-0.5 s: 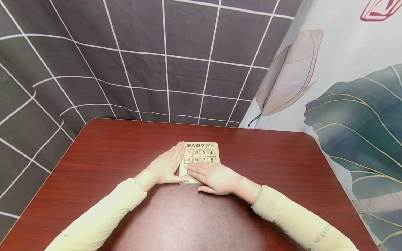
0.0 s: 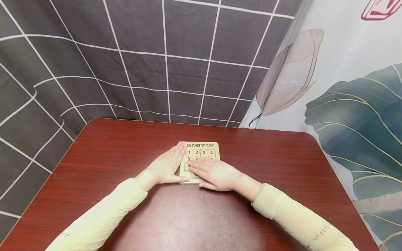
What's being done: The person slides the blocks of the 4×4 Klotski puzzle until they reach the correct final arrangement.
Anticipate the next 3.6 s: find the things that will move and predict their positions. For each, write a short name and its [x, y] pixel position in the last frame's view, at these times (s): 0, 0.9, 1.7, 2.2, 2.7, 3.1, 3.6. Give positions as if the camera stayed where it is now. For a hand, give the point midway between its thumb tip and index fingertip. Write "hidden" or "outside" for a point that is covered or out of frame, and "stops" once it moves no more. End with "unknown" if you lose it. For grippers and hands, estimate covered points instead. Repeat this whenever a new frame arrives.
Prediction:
wooden number 13 tile: [197, 175] [188, 174] stops
right hand: [196, 177] [195, 185] [210, 187] [202, 187] [213, 186] [221, 188] [212, 188]

